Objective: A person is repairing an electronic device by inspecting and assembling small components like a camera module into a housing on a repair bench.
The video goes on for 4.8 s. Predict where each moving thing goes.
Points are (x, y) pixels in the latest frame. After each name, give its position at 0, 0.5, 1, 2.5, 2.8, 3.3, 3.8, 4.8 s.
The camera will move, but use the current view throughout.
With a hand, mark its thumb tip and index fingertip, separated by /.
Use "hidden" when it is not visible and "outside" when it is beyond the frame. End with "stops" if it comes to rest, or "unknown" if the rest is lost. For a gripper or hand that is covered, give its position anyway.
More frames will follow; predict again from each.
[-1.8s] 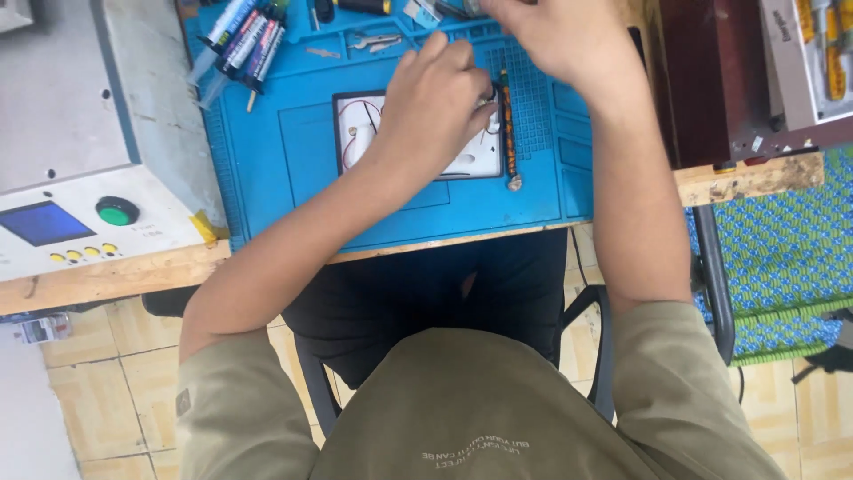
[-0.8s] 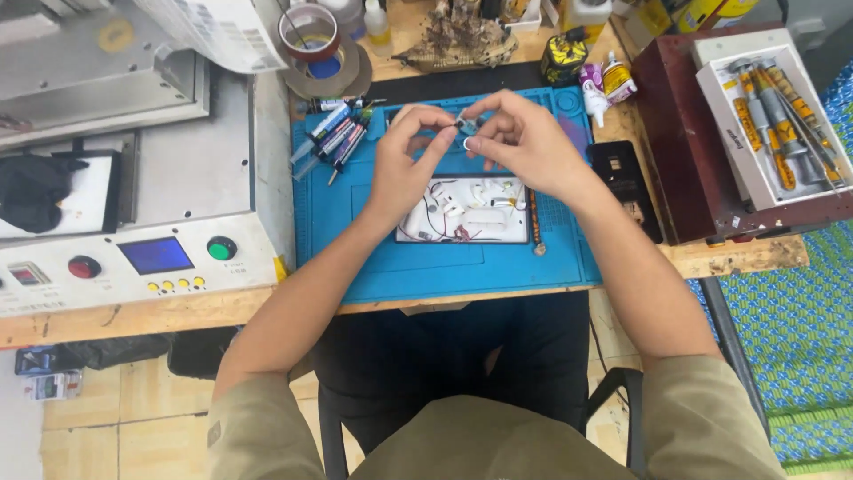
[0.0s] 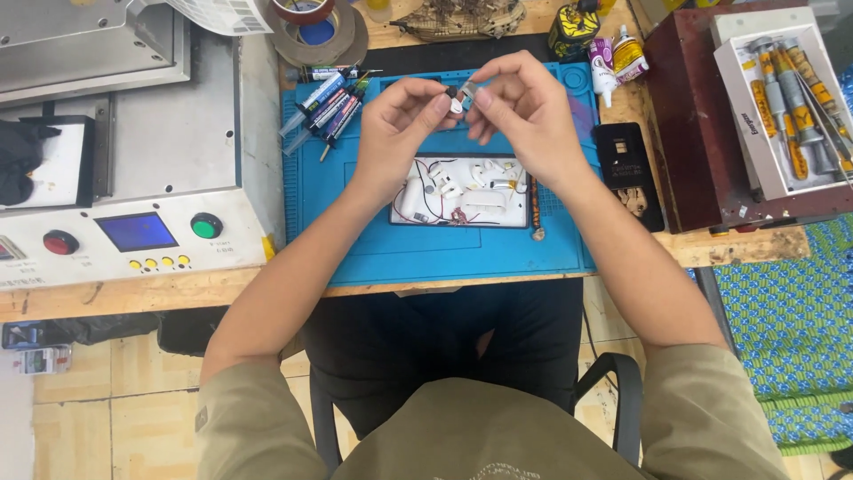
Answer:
white earbud front shell: (456, 105) (468, 120) (459, 103) (463, 122) (466, 122) (471, 134) (480, 143) (483, 153)
small round black module: (453, 92) (468, 101) (481, 91) (467, 122) (468, 122) (473, 135) (478, 143) (485, 153)
left hand: (446, 103)/(448, 95) (459, 116)/(462, 104) (456, 116)/(458, 90) (468, 129)/(464, 106) (466, 132)/(460, 99) (471, 140)/(469, 116) (480, 154)/(471, 122) (489, 165)/(479, 133)
right hand: (476, 94)/(473, 83) (473, 102)/(474, 93) (483, 95)/(487, 91) (467, 122)/(468, 102) (469, 124)/(467, 99) (469, 135)/(469, 109) (480, 143)/(478, 111) (485, 154)/(482, 119)

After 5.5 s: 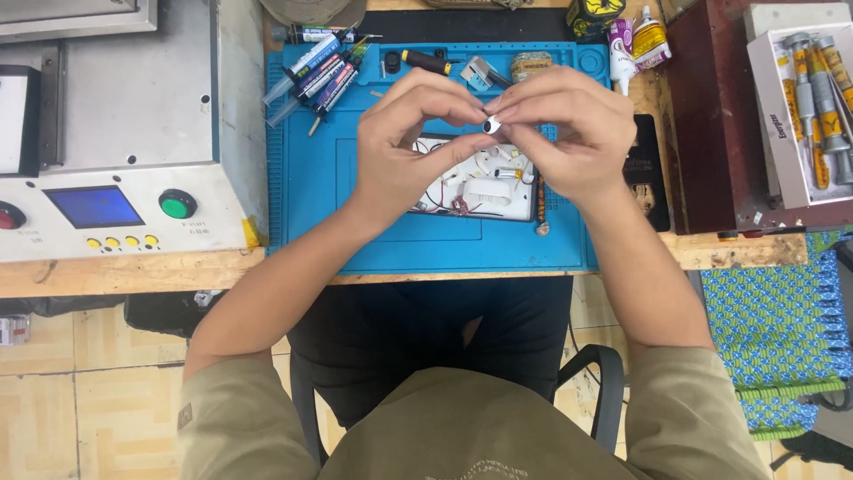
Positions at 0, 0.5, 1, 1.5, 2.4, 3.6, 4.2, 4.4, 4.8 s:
white earbud front shell: (492, 125) (490, 129) (489, 133) (484, 108) (468, 98) (466, 101) (471, 112) stops
small round black module: (488, 127) (485, 130) (483, 133) hidden hidden hidden (470, 108) stops
left hand: (494, 139)/(480, 118) (491, 144)/(477, 129) (489, 147)/(476, 130) (477, 117)/(473, 98) (465, 103)/(472, 85) (467, 104)/(470, 94) (465, 115)/(456, 94) (465, 113)/(457, 89) (466, 114)/(470, 104)
right hand: (496, 115)/(505, 117) (490, 123)/(499, 124) (490, 123)/(497, 124) (491, 103)/(491, 101) (473, 109)/(474, 96) (471, 106)/(479, 105) (477, 117)/(486, 114) stops

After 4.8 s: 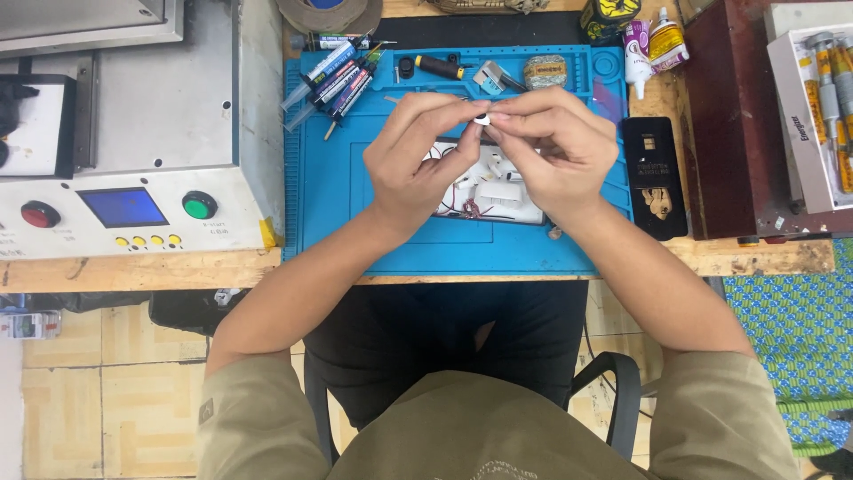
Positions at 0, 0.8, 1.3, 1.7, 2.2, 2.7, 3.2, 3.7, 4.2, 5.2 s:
white earbud front shell: (482, 120) (478, 119) (513, 104) (507, 128) (505, 131) (501, 115) (495, 100) (487, 99) (447, 63) (464, 69)
small round black module: (480, 116) (499, 107) (512, 101) (505, 127) (501, 129) (496, 113) (492, 106) (487, 99) (447, 63) (462, 67)
left hand: (476, 117)/(480, 107) (470, 113)/(478, 108) (501, 129)/(501, 98) (500, 135)/(505, 114) (496, 136)/(504, 121) (497, 127)/(503, 104) (486, 111)/(494, 94) (485, 110)/(494, 87) (453, 77)/(450, 54) (454, 75)/(468, 49)
right hand: (487, 124)/(496, 123) (485, 123)/(491, 121) (511, 106)/(523, 83) (503, 131)/(513, 102) (502, 131)/(511, 104) (502, 114)/(504, 91) (499, 109)/(500, 81) (495, 104)/(497, 74) (502, 154)/(495, 151) (516, 158)/(501, 156)

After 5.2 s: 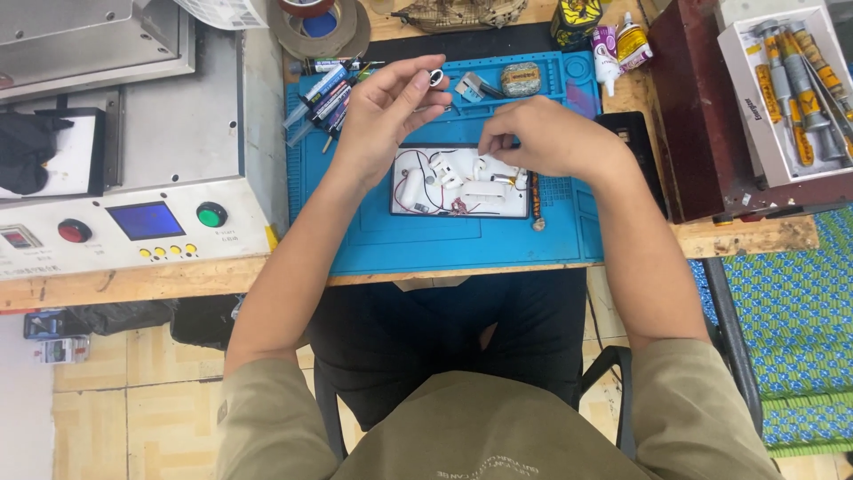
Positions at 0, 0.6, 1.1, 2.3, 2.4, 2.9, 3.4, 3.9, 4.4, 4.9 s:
white earbud front shell: (436, 77) (421, 77) (436, 82) (447, 103) (447, 103) (451, 102) (450, 106) (452, 100) (436, 92) (449, 109)
small round black module: (435, 76) hidden hidden hidden hidden hidden hidden hidden hidden (448, 107)
white earbud body with stem: (481, 163) (484, 125) (472, 91) (448, 102) (448, 102) (449, 100) (449, 103) (450, 97) (481, 66) (470, 105)
left hand: (427, 82)/(439, 60) (416, 76)/(431, 63) (437, 97)/(438, 70) (453, 120)/(449, 89) (453, 120)/(447, 88) (454, 121)/(451, 88) (453, 121)/(449, 94) (456, 118)/(450, 83) (437, 101)/(443, 74) (446, 110)/(459, 94)
right hand: (496, 156)/(482, 156) (480, 115)/(472, 120) (479, 97)/(473, 76) (464, 102)/(466, 94) (464, 102)/(466, 99) (463, 100)/(468, 99) (461, 105)/(466, 106) (462, 100)/(467, 97) (490, 71)/(477, 50) (486, 91)/(473, 95)

